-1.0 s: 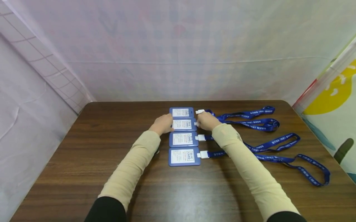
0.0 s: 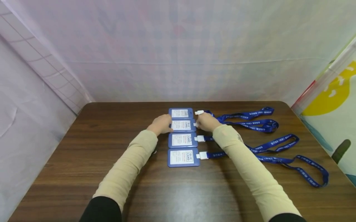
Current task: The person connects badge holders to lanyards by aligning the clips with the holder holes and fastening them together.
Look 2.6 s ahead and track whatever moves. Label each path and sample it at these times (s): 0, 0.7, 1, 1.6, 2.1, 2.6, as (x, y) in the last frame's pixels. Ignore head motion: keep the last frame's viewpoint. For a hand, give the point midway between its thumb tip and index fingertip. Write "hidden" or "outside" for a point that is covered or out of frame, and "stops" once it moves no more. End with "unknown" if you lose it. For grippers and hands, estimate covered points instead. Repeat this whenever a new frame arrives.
left hand: (170, 129) (172, 126) (170, 126) (165, 125) stops
right hand: (197, 126) (197, 127) (198, 128) (199, 125) (199, 118) (197, 116)

